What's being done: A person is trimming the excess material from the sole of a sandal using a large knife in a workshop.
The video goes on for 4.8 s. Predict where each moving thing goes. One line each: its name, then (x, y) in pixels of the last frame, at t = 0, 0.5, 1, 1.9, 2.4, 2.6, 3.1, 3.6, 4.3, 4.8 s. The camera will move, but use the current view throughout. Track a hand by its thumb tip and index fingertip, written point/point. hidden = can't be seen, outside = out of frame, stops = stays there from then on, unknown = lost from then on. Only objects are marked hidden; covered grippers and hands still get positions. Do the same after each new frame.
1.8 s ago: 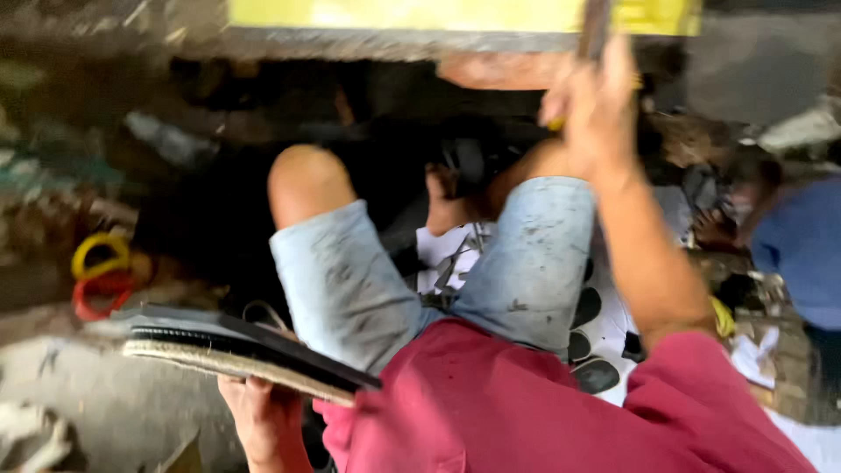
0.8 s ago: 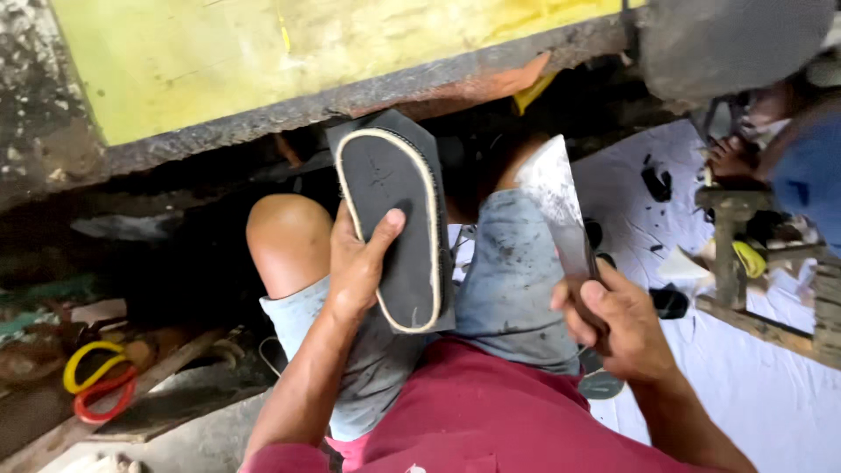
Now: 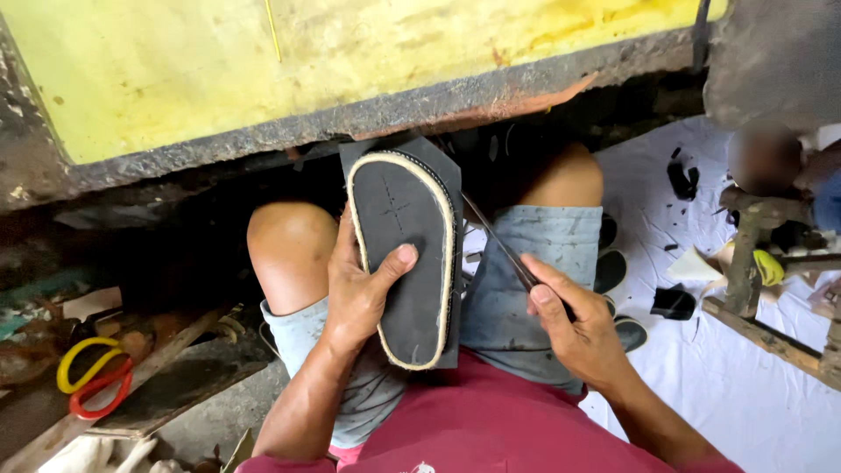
large wide-bladed knife: (503, 246) (496, 234) (462, 196) (487, 220) (481, 216) (480, 204) (461, 217) (483, 255) (475, 222) (459, 180)
black sandal sole with rope trim: (402, 256) (401, 264) (389, 273) (302, 200) (293, 204) (290, 205) (358, 282) (390, 259) (398, 255) (389, 257)
left hand: (413, 245)/(360, 184) (408, 253)/(371, 194) (398, 274)/(361, 194) (382, 218)/(371, 215) (384, 212)/(366, 216) (383, 215)/(362, 206) (443, 329)/(419, 295) (376, 262)/(302, 206) (378, 232)/(343, 178) (375, 233)/(342, 175)
right hand: (541, 290)/(525, 260) (529, 269)/(512, 235) (492, 233)/(473, 205) (515, 263)/(500, 230) (518, 247)/(496, 222) (524, 235)/(500, 213) (452, 307)/(470, 227) (506, 312)/(492, 269) (511, 266)/(495, 233) (506, 212)/(484, 188)

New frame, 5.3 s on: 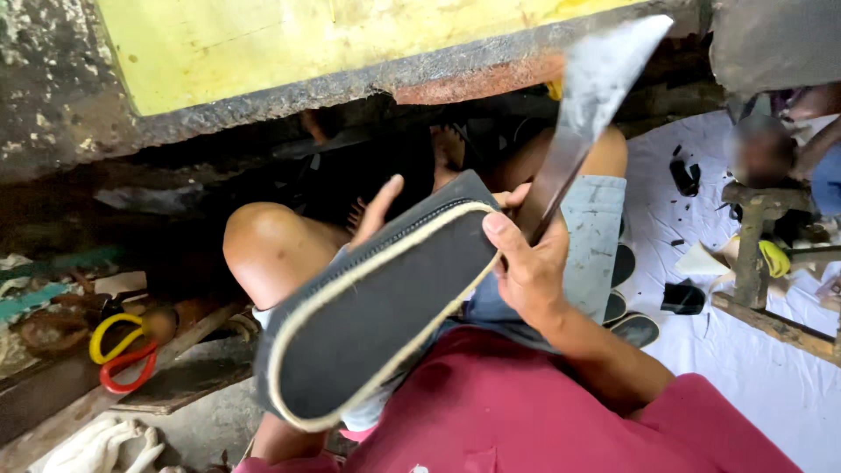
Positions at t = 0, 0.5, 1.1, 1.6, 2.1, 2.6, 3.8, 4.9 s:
large wide-bladed knife: (576, 131) (507, 171) (511, 164) (478, 149) (572, 206) (594, 173) (551, 237) (520, 193)
black sandal sole with rope trim: (378, 309) (337, 164) (331, 168) (360, 208) (286, 160) (157, 75) stops
black sandal sole with rope trim: hidden hidden hidden hidden hidden hidden (301, 351) (425, 225)
left hand: (376, 233)/(420, 200) (409, 172)/(392, 149) (403, 166)/(392, 157) (431, 245)/(397, 216) unknown
right hand: (496, 217)/(510, 204) (538, 210)/(521, 182) (554, 189)/(528, 166) (510, 193)/(496, 162) (559, 248)/(560, 217) (569, 228)/(568, 196) (530, 260)/(544, 218) (551, 235)/(536, 206)

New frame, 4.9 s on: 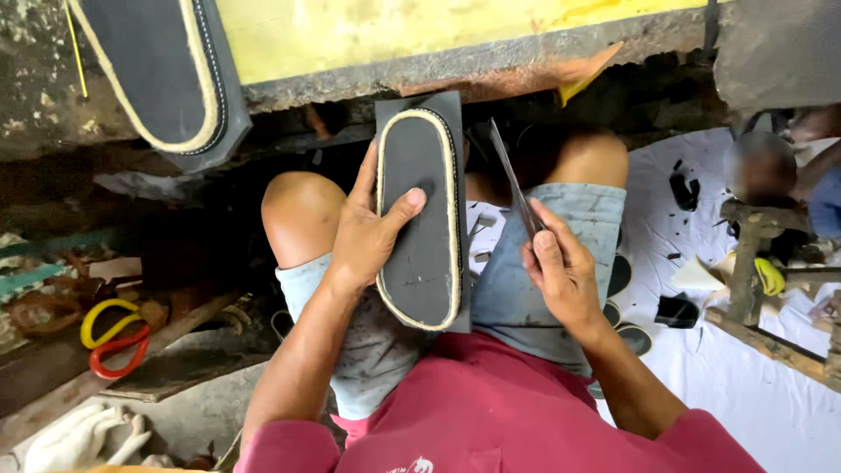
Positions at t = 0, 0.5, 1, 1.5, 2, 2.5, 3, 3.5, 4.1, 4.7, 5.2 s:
large wide-bladed knife: (516, 191) (513, 185) (497, 134) (548, 142) (540, 143) (524, 181) (495, 145) (513, 188) (524, 212) (520, 225) (497, 164)
black sandal sole with rope trim: (419, 217) (430, 213) (419, 210) (400, 325) (370, 178) (366, 155) (354, 176) (400, 258) (430, 214) (423, 216) (408, 217)
left hand: (422, 189)/(382, 136) (435, 190)/(388, 139) (425, 195)/(378, 143) (392, 257)/(390, 210) (418, 182)/(409, 178) (405, 156)/(403, 145) (395, 180)/(383, 161) (396, 253)/(352, 217) (431, 200)/(387, 138) (427, 203)/(377, 143) (410, 210)/(366, 145)
right hand: (545, 234)/(531, 204) (548, 223)/(532, 198) (550, 179)/(529, 154) (475, 236)/(497, 217) (532, 208)/(517, 200) (561, 213)/(543, 189) (542, 168)/(521, 147) (517, 236)/(502, 218) (559, 263)/(544, 236) (551, 267)/(537, 235) (543, 202)/(523, 175)

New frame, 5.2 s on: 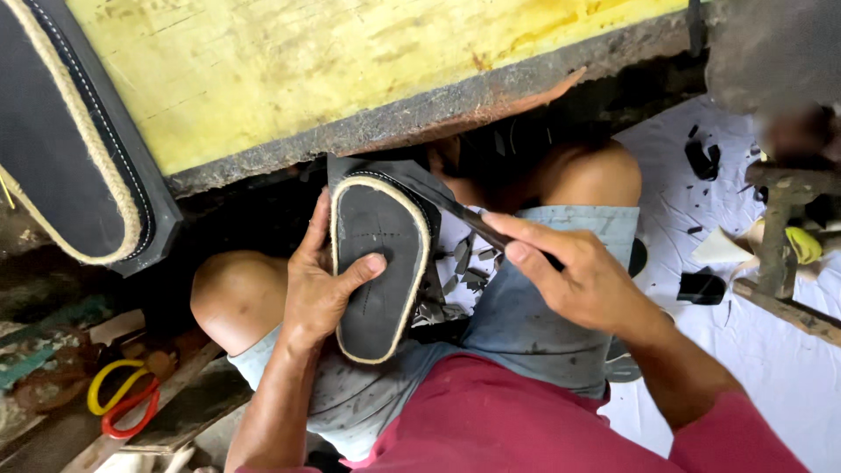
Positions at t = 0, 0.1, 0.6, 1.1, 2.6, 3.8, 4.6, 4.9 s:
large wide-bladed knife: (460, 213) (439, 202) (540, 198) (494, 223) (502, 234) (491, 274) (511, 250) (482, 222)
black sandal sole with rope trim: (380, 265) (377, 266) (369, 362) (320, 212) (170, 209) hidden (55, 180) (55, 180)
black sandal sole with rope trim: hidden hidden hidden hidden hidden (311, 393) (395, 288) (407, 272)
left hand: (380, 261)/(327, 194) (376, 261)/(325, 193) (354, 358)/(383, 298) (349, 228)/(341, 216) (158, 299)/(20, 273) (327, 401)/(321, 394) (380, 288)/(339, 230) (397, 272)/(351, 218)
right hand: (514, 251)/(490, 222) (503, 242)/(481, 212) (467, 291)/(482, 272) (520, 265)/(505, 239) (496, 280)/(487, 243) (473, 296)/(489, 243) (547, 305)/(533, 264) (522, 264)/(505, 230)

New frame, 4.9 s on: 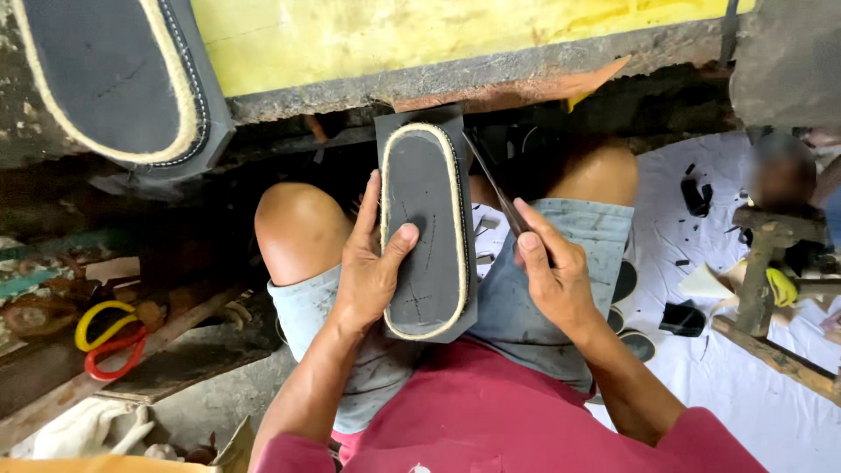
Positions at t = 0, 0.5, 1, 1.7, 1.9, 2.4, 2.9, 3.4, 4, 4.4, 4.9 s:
large wide-bladed knife: (501, 194) (506, 189) (504, 180) (511, 192) (497, 198) (504, 192) (473, 164) (521, 210) (511, 208) (514, 200) (497, 180)
black sandal sole with rope trim: (424, 230) (419, 229) (407, 272) (345, 185) (344, 178) (340, 168) (341, 183) (404, 275) (411, 226) (409, 230) (402, 263)
left hand: (416, 226)/(378, 172) (413, 230)/(371, 175) (403, 283)/(385, 211) (393, 191)/(399, 199) (391, 178)/(393, 188) (392, 189)/(390, 185) (405, 205)/(392, 193) (369, 259)/(341, 220) (393, 204)/(363, 165) (392, 208)/(360, 169) (391, 253)/(369, 195)
right hand: (534, 237)/(521, 204) (548, 227)/(528, 198) (492, 239)/(509, 207) (524, 249)/(510, 224) (532, 239)/(520, 210) (543, 233)/(526, 205) (510, 198)/(493, 173) (551, 265)/(533, 232) (543, 251)/(531, 224) (555, 239)/(538, 213) (504, 236)/(513, 202)

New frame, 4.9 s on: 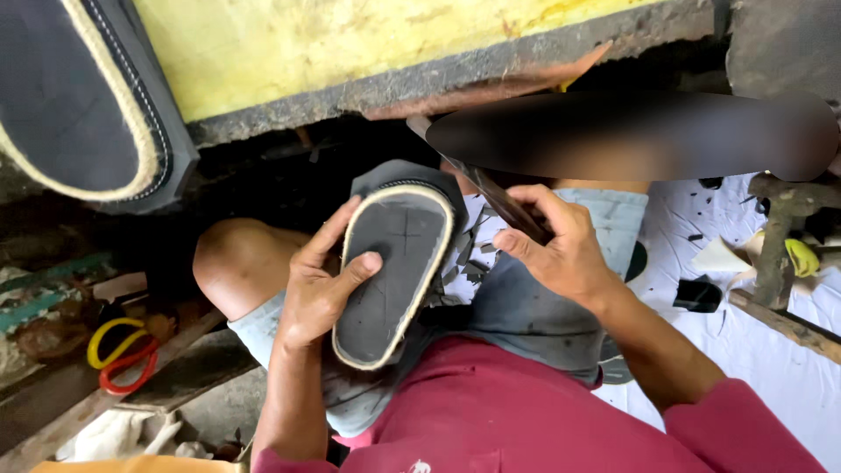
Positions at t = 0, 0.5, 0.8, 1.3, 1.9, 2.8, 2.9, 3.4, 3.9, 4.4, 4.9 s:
large wide-bladed knife: (481, 181) (517, 184) (508, 210) (492, 214) (460, 163) (541, 214) (552, 242) (489, 263) (460, 264) (519, 229) (486, 202)
black sandal sole with rope trim: (392, 272) (332, 241) (328, 179) (328, 181) (320, 182) hidden hidden hidden hidden (109, 170) (109, 170)
black sandal sole with rope trim: hidden hidden hidden hidden hidden hidden (238, 413) (322, 333) (300, 366) (355, 306) (397, 241)
left hand: (379, 262)/(353, 205) (389, 256)/(379, 233) (382, 192)/(377, 190) (384, 197)/(365, 183) (380, 193)/(366, 181) (130, 295)/(141, 336) (210, 317)/(199, 308) (331, 327)/(310, 355) (299, 381)/(286, 395) (331, 315)/(275, 268) (381, 239)/(329, 195)
right hand: (492, 238)/(500, 202) (449, 270)/(473, 248) (542, 261)/(523, 232) (533, 260)/(516, 229) (502, 186)/(480, 167) (530, 260)/(534, 230) (534, 268)/(550, 275) (473, 286)/(492, 271) (449, 301)/(453, 296) (538, 294)/(534, 251) (520, 246)/(507, 215)

